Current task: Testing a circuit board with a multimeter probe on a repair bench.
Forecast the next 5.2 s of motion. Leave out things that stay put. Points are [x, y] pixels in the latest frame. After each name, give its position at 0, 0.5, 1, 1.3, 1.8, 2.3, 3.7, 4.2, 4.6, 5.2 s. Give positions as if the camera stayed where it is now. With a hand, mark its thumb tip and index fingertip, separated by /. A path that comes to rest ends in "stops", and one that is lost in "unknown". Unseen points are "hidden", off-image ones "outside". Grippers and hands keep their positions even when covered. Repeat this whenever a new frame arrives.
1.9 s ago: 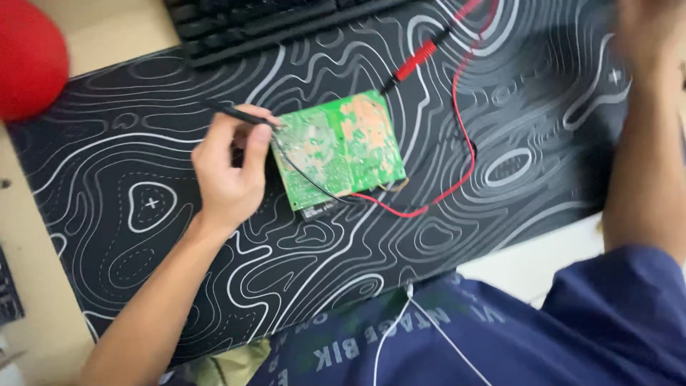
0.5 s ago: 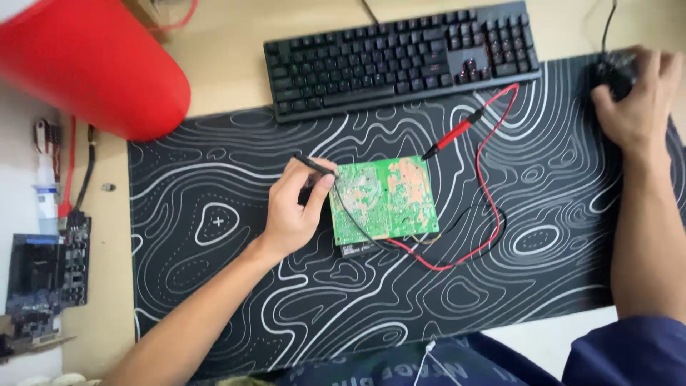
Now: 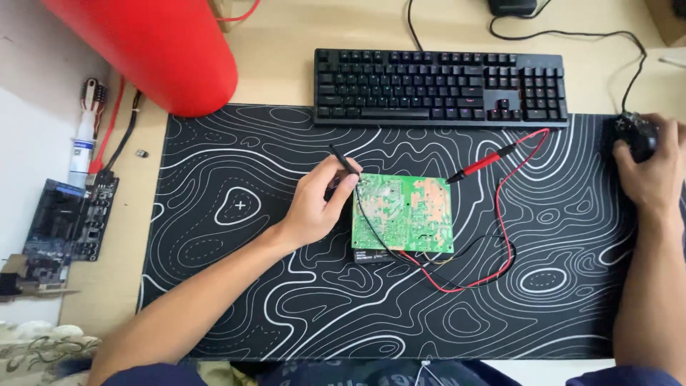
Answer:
black multimeter probe: [343, 161] [344, 159] [342, 158] [341, 157] [341, 156] [346, 160] [352, 177] [351, 181] [346, 177] [339, 163]
red multimeter probe: [481, 164] [481, 164] [481, 164] [481, 164] [481, 164] [481, 164] [493, 185] [492, 178] stops
black wired computer mouse: [635, 140] [645, 139] [650, 137] [650, 137] [649, 137] [649, 142] stops
left hand: [352, 176]/[359, 171] [354, 175]/[361, 170] [352, 173]/[359, 169] [352, 173]/[359, 170] [352, 172]/[359, 168] [360, 178]/[365, 173] [375, 190]/[380, 181] [375, 195]/[380, 184] [370, 187]/[376, 181] [359, 175]/[367, 170]
right hand: [622, 144]/[644, 117] [630, 144]/[657, 120] [635, 142]/[662, 120] [633, 143]/[664, 121] [634, 142]/[662, 119] [595, 156]/[586, 161] [470, 181]/[461, 174] [474, 186]/[467, 168] [472, 189]/[466, 172] [469, 190]/[463, 176]

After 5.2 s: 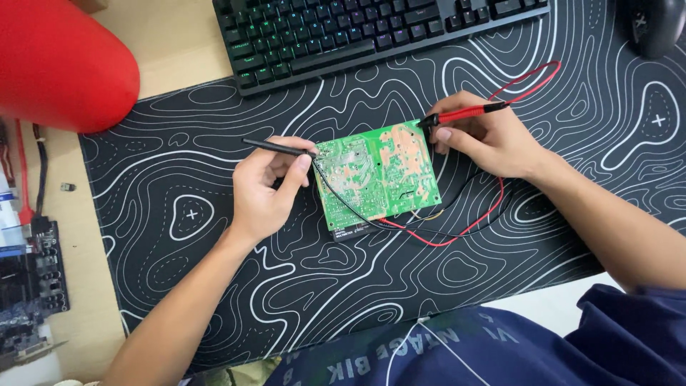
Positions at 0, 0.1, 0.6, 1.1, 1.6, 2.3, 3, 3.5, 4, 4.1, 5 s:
black multimeter probe: [277, 148] [277, 148] [281, 148] [275, 142] [273, 140] [273, 142] [297, 161] [305, 178] [306, 178] [305, 176] [270, 139]
red multimeter probe: [462, 114] [463, 115] [463, 116] [462, 117] [462, 115] [462, 115] [461, 115] [461, 115] [462, 114] [461, 115] [462, 128]
left hand: [305, 155]/[313, 146] [305, 155]/[312, 146] [302, 155]/[312, 148] [293, 151]/[308, 143] [293, 149]/[306, 140] [294, 149]/[304, 138] [316, 164]/[325, 158] [328, 174]/[334, 167] [329, 175]/[336, 171] [326, 172]/[332, 169] [288, 144]/[297, 136]
right hand: [440, 133]/[430, 117] [439, 134]/[430, 118] [440, 135]/[430, 122] [440, 136]/[430, 123] [438, 135]/[429, 121] [437, 136]/[427, 120] [438, 136]/[428, 120] [437, 136]/[427, 120] [437, 135]/[427, 118] [438, 135]/[427, 118] [440, 136]/[427, 131]

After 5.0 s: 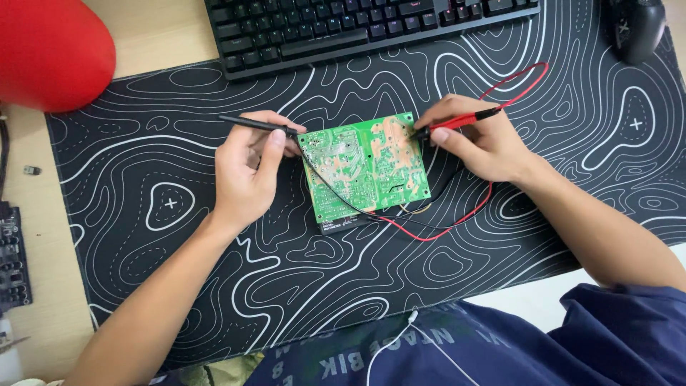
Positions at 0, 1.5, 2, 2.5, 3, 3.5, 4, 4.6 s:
black multimeter probe: [258, 125] [266, 118] [265, 116] [266, 116] [267, 113] [267, 114] [266, 124] [266, 136]
red multimeter probe: [456, 122] [425, 177] stops
left hand: [278, 132]/[287, 124] [285, 130]/[293, 124] [289, 134]/[299, 128] [291, 136]/[301, 131] [291, 136]/[301, 132] [295, 138]/[302, 132] [310, 157]/[310, 132] [304, 172]/[322, 129]
right hand: [433, 130]/[419, 126] [394, 184]/[388, 175] [396, 178]/[388, 171] [396, 176]/[388, 168] [396, 176]/[387, 167] [393, 178]/[385, 171] stops

